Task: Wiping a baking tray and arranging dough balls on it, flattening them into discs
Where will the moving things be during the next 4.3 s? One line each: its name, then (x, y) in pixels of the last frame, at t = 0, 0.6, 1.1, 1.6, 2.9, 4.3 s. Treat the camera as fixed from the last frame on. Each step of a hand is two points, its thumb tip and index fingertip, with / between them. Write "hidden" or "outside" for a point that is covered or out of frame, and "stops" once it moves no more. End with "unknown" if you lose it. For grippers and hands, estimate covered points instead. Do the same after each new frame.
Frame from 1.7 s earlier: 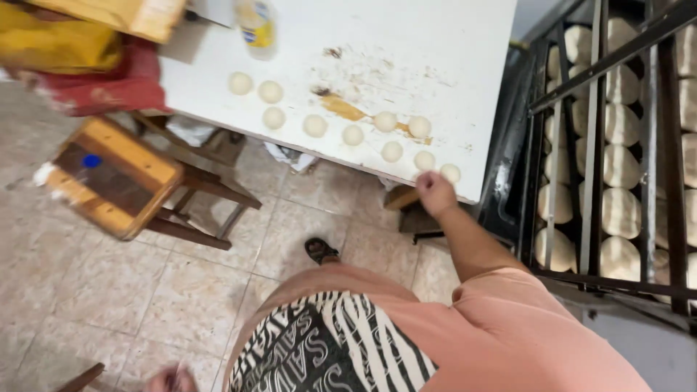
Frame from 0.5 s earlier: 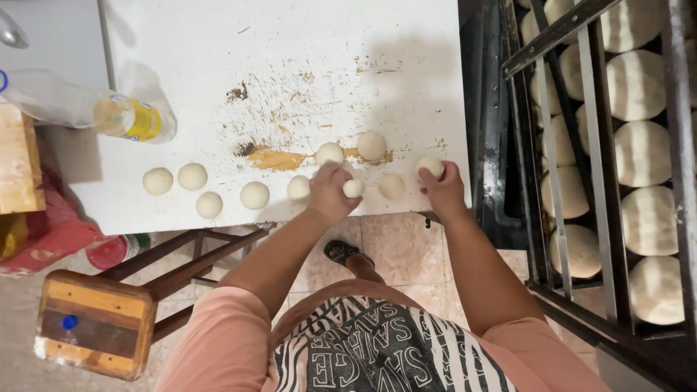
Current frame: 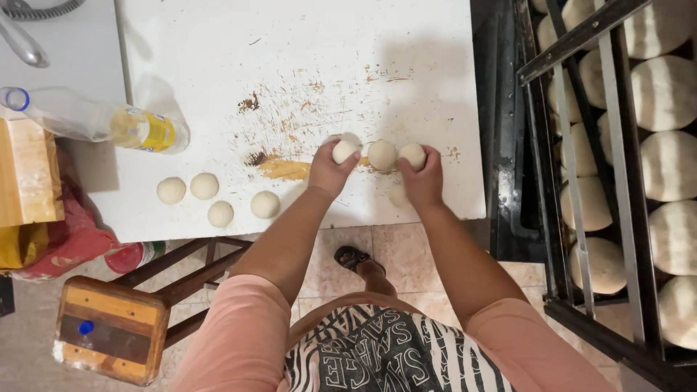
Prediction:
dough ball: (344, 152) (358, 189) (306, 233) outside hidden outside
dough ball: (351, 140) (340, 154) (329, 230) hidden outside outside
dough ball: (382, 155) (374, 158) (308, 216) (219, 294) outside outside
dough ball: (412, 156) (381, 150) (382, 158) (223, 303) outside outside
left hand: (359, 154)/(341, 143) (366, 200)/(359, 178) (325, 246)/(310, 220) outside outside outside
right hand: (401, 161)/(422, 148) (369, 164)/(380, 150) (383, 155)/(388, 151) (235, 282)/(224, 286) outside outside

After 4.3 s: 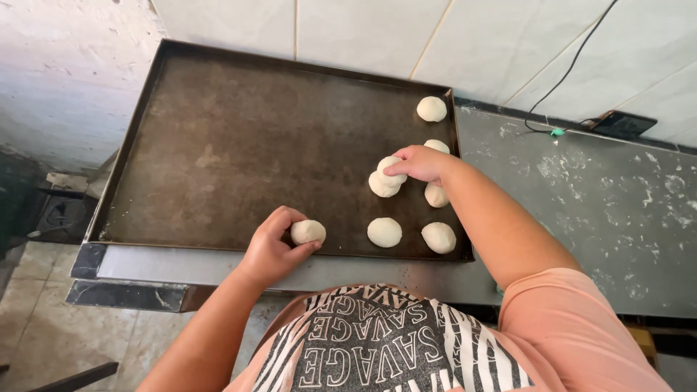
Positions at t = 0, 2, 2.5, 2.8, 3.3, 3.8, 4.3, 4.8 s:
dough ball: (308, 232) (387, 98) stops
dough ball: (392, 169) (385, 140) stops
left hand: (319, 240)/(305, 222) (440, 226)/(446, 213) unknown

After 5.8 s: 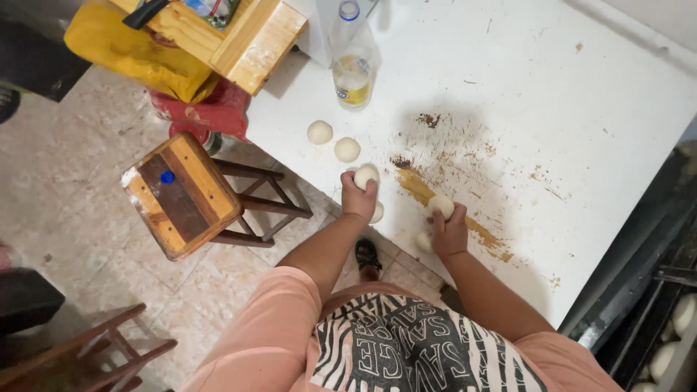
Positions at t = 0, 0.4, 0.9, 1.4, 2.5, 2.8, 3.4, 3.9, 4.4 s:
dough ball: (366, 176) (245, 291) outside outside outside outside outside outside outside
dough ball: (375, 212) (264, 331) outside outside outside outside stops
dough ball: (425, 241) (339, 296) (224, 371) outside outside outside outside outside outside
dough ball: (440, 207) (415, 227) (260, 319) outside outside outside outside outside outside
left hand: (371, 179)/(356, 174) (236, 295)/(249, 296) outside outside outside outside outside outside outside
right hand: (434, 210)/(449, 206) (409, 234)/(421, 225) unknown

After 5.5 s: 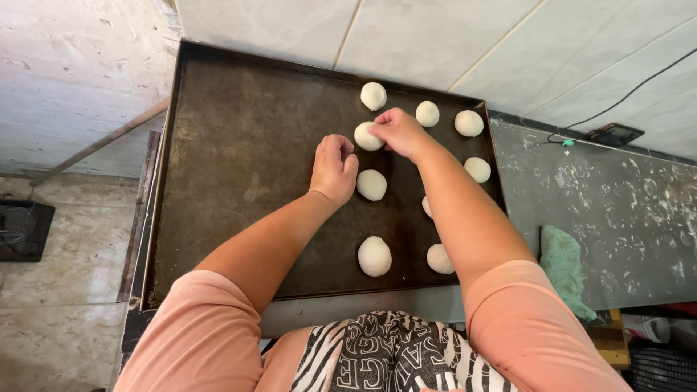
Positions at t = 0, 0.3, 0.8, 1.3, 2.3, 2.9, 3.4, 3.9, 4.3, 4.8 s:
dough ball: (371, 184) (371, 184) (371, 184) (371, 184) (377, 202) (382, 199) hidden hidden hidden hidden
dough ball: (368, 136) (371, 132) (369, 131) (372, 134) (368, 146) (376, 153) stops
left hand: (349, 159)/(347, 151) (349, 157)/(348, 150) (348, 156)/(348, 151) (353, 159)/(353, 154) (381, 198)/(386, 181) (384, 210)/(397, 196) unknown
right hand: (366, 136)/(377, 129) (372, 123)/(377, 124) (364, 133)/(375, 124) (370, 131)/(377, 125) (367, 146)/(374, 136) (525, 284)/(523, 271) outside outside outside outside

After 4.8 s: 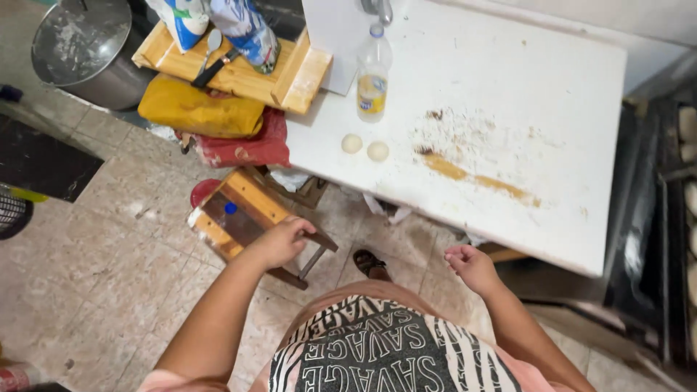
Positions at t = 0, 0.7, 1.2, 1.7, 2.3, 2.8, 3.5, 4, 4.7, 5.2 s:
dough ball: (352, 144) (356, 147) (270, 285) outside outside outside outside outside outside outside
dough ball: (378, 151) (375, 155) (354, 195) outside outside outside outside outside stops
left hand: (302, 240)/(311, 230) (364, 157)/(349, 153) (289, 288)/(268, 290) outside outside outside outside outside outside outside
right hand: (445, 258)/(446, 253) (374, 165)/(378, 147) (353, 203)/(347, 193) outside outside outside outside outside outside outside

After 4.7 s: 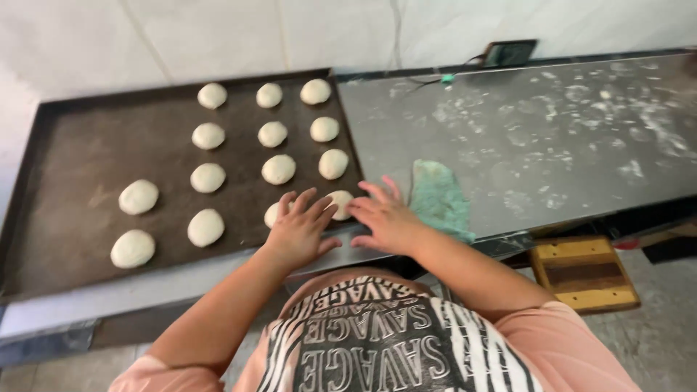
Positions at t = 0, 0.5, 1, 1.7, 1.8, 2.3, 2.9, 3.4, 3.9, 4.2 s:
left hand: (343, 243)/(334, 209) (341, 244)/(333, 208) (348, 239)/(337, 201) (335, 235)/(326, 200) (332, 241)/(324, 204) (342, 248)/(332, 215) (334, 236)/(324, 209) (347, 223)/(336, 189) (339, 229)/(327, 198) (339, 247)/(327, 209)
right hand: (350, 244)/(352, 207) (342, 245)/(343, 210) (342, 235)/(342, 198) (347, 226)/(350, 196) (350, 232)/(352, 199) (343, 245)/(340, 214) (347, 236)/(349, 204) (337, 225)/(338, 187) (347, 232)/(345, 194) (350, 243)/(351, 204)

